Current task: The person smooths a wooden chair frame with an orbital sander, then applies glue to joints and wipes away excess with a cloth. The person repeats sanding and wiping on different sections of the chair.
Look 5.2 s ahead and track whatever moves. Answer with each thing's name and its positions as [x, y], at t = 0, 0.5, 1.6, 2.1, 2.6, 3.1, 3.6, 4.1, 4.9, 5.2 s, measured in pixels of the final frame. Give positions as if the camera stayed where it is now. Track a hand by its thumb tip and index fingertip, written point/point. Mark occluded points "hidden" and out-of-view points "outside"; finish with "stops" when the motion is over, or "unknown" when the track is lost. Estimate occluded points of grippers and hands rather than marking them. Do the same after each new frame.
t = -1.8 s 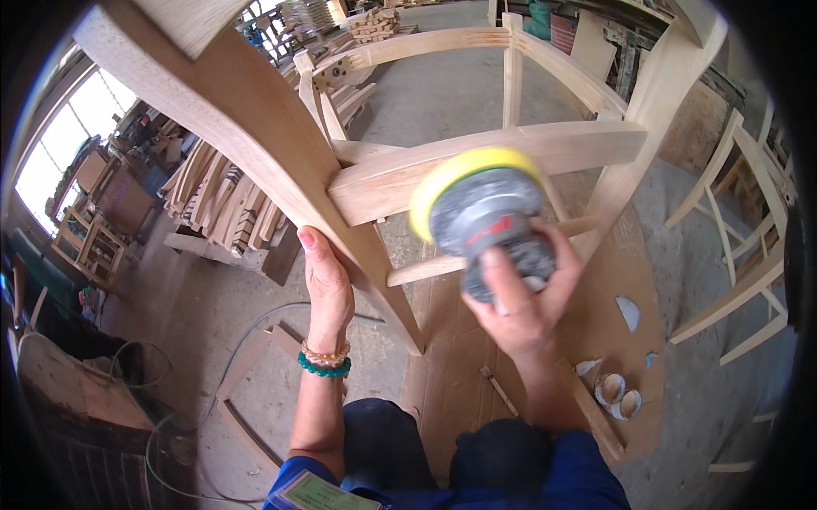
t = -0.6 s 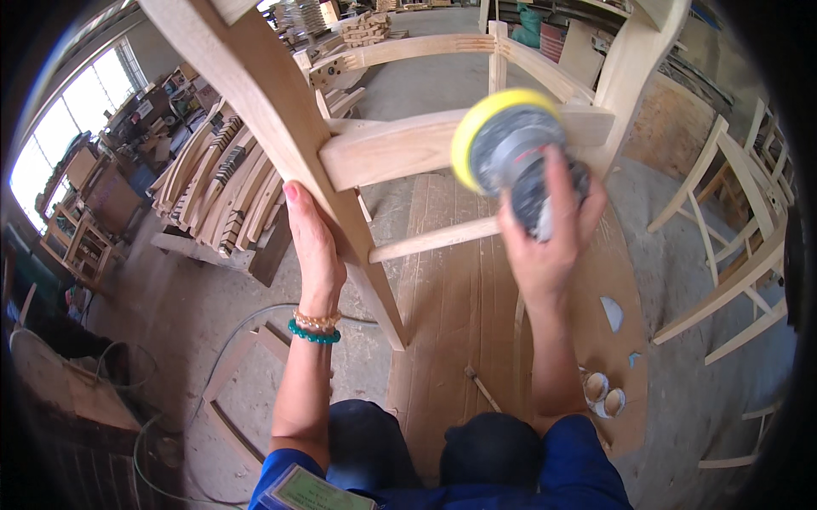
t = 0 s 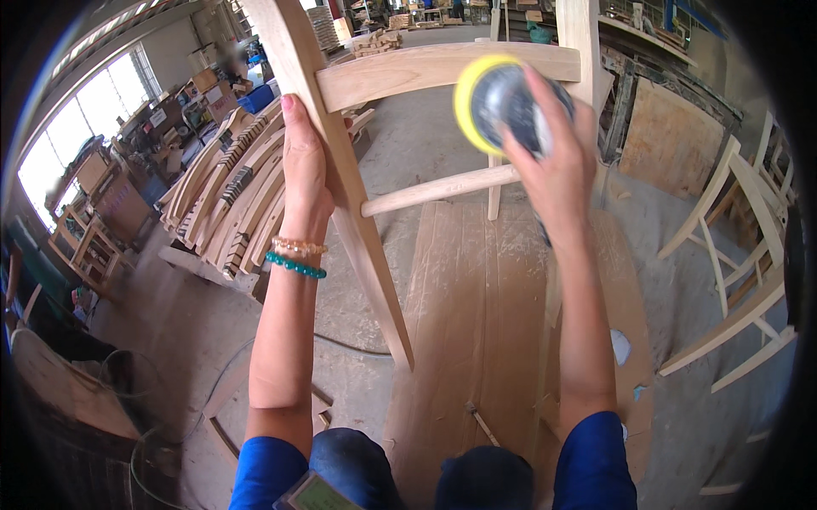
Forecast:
wooden chair frame: [440, 66] [436, 46] [341, 241] [334, 249] [347, 255] [361, 261] [353, 211] [414, 38] outside outside
orbital sander with yellow pad: [508, 108] [474, 403] [501, 428] stops
wooden-handled scraper: [485, 427] [485, 427] [485, 427] [485, 427] [474, 410] [478, 416] [483, 413] [536, 378] [627, 344] [561, 92]
left hand: [287, 93]/[337, 108] [292, 57]/[336, 78] [315, 117]/[318, 127] [318, 155]/[317, 162] unknown
right hand: [511, 140]/[529, 73] [477, 418]/[486, 383] [508, 434]/[518, 414] [530, 448]/[533, 451] [478, 417]/[488, 411] [480, 426]/[487, 421] [486, 418]/[493, 416] [549, 367]/[551, 367] [620, 314]/[596, 320] [612, 104]/[583, 116]

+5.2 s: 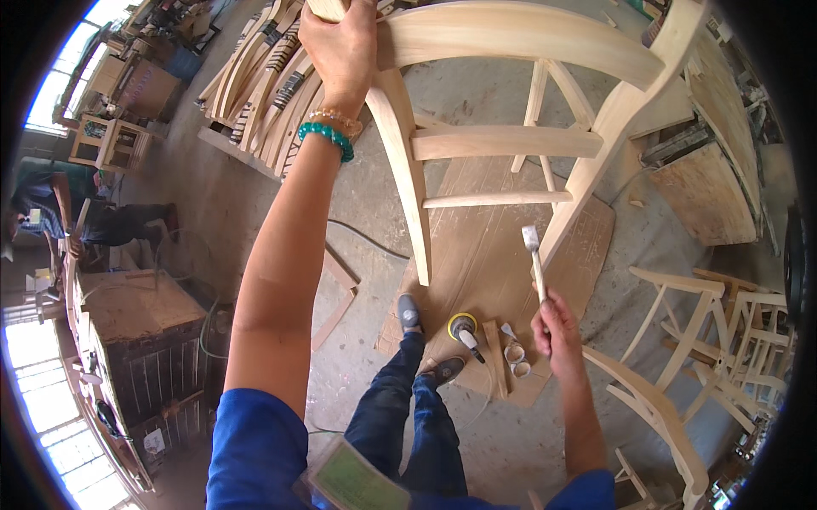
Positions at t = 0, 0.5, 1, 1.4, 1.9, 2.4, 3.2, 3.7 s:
wooden chair frame: [504, 142] [490, 120] [473, 117] [469, 108] [463, 108] [462, 105] [512, 91] [500, 67]
wooden-handled scraper: [537, 270] [476, 164] [466, 149] [462, 145] [475, 114] [457, 137] [458, 149] [455, 273]
left hand: outside outside outside/[379, 1] outside outside outside outside outside
right hand: [542, 308]/[536, 288] [529, 172]/[494, 151] [511, 147]/[478, 132] [505, 141]/[471, 128] [502, 117]/[473, 97] [499, 126]/[460, 113] [478, 159]/[480, 133] [467, 281]/[472, 277]

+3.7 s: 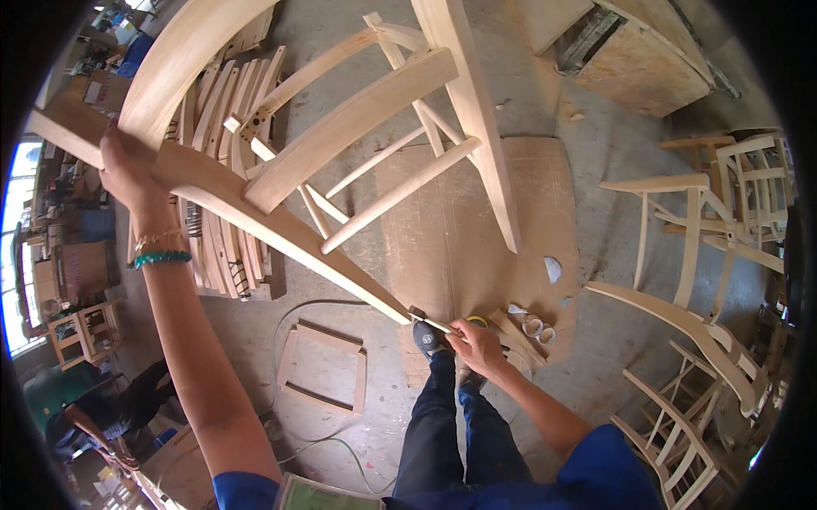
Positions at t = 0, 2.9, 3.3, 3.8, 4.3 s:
wooden chair frame: [351, 124] hidden [368, 169] [274, 155] [234, 179]
orbital sander with yellow pad: [476, 323] [483, 331] [487, 351] [366, 257] [348, 227]
wooden-handled scraper: [435, 324] [537, 303] stops
right hand: [448, 336]/[452, 326] [482, 346]/[475, 323] [503, 354]/[493, 314] [385, 274]/[310, 219] [360, 252]/[279, 217]

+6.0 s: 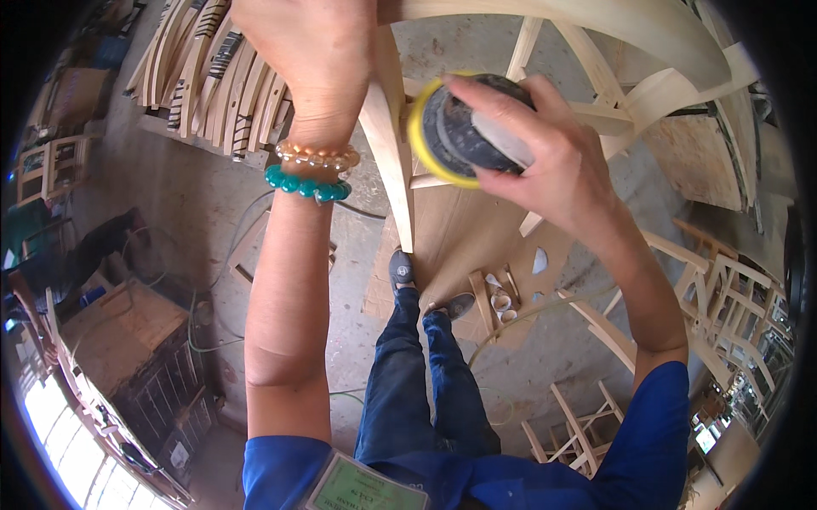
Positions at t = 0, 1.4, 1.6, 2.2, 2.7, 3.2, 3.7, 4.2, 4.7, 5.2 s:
wooden chair frame: [587, 117] [542, 54] [537, 52] [539, 61] [381, 125] [533, 97] [498, 79] [500, 61] [523, 50] [392, 55]
orbital sander with yellow pad: [470, 129] [470, 147] [464, 152] [477, 126] [477, 104] [424, 54] [418, 162] [484, 121] [449, 52] [503, 52]
right hand: [485, 163]/[455, 84] [487, 147]/[449, 77] [485, 155]/[442, 89] [490, 125]/[485, 81] [514, 101]/[521, 42] [469, 51]/[484, 28] [458, 169]/[451, 122] [478, 163]/[516, 106] [439, 86]/[434, 23] [500, 81]/[518, 22]

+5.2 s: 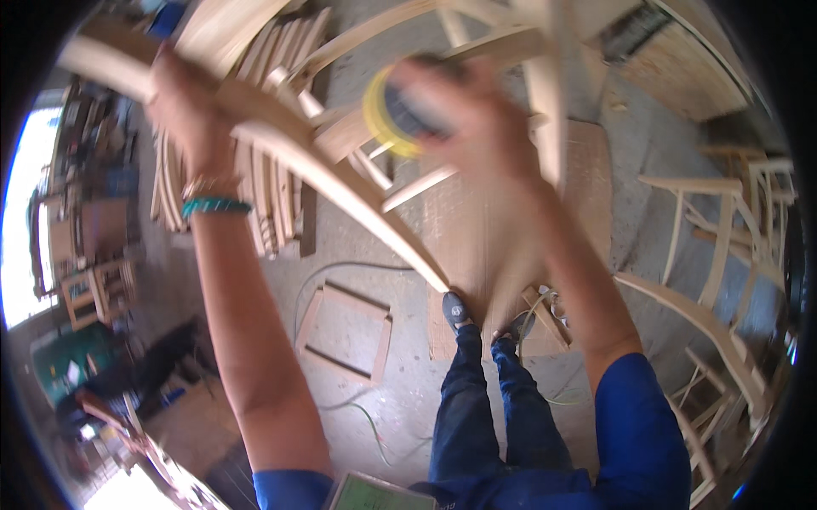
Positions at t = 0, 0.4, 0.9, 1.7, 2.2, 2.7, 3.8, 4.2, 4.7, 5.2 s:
wooden chair frame: [351, 130] [455, 64] [449, 58] [461, 203] [492, 256] [451, 273] [451, 273] [495, 280] [438, 240] [510, 247]
orbital sander with yellow pad: [406, 105] [434, 90] [456, 97] [572, 350] [582, 381] [575, 405] [568, 392] [529, 327] [514, 314] [515, 319]
left hand: [166, 48]/[184, 48] [147, 69]/[158, 59] [140, 71]/[150, 60] [214, 332]/[199, 268] [388, 422]/[363, 374] [449, 416]/[422, 391] [433, 354]/[415, 330] [571, 279]/[551, 265] [513, 239]/[490, 208] [593, 289]/[578, 256]
right hand: [423, 130]/[397, 70] [413, 122]/[400, 62] [430, 149]/[435, 97] [568, 376]/[572, 339] [574, 401]/[590, 370] [567, 421]/[586, 395] [562, 404]/[571, 383] [522, 339]/[524, 321] [511, 323]/[507, 316] [573, 317]/[574, 317]

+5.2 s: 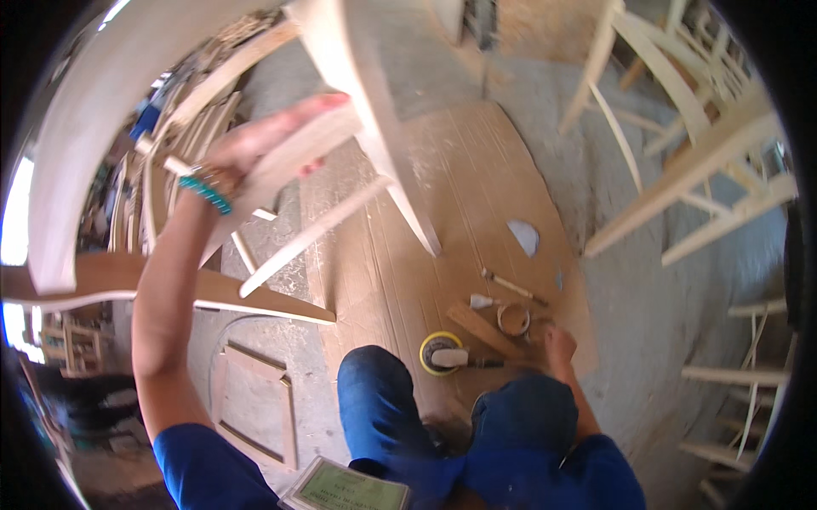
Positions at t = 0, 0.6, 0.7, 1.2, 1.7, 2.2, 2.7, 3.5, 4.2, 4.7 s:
wooden chair frame: [281, 166] [253, 201] [260, 195] [274, 183] stops
left hand: [338, 99]/[347, 111] [357, 116]/[303, 128] [367, 114]/[312, 126] [364, 107]/[312, 120] [365, 106]/[314, 114] [359, 110]/[311, 120] [365, 113]/[317, 122] [362, 120]/[332, 119] [366, 111]/[316, 120] [365, 109]/[315, 123]
right hand: [543, 330]/[546, 331] [539, 309]/[543, 309] [541, 268]/[546, 269] [365, 85]/[369, 80] [378, 98]/[363, 97] [393, 130]/[350, 100] [385, 132]/[354, 99] [274, 183]/[225, 180] [410, 136]/[369, 93] [394, 122]/[357, 85]

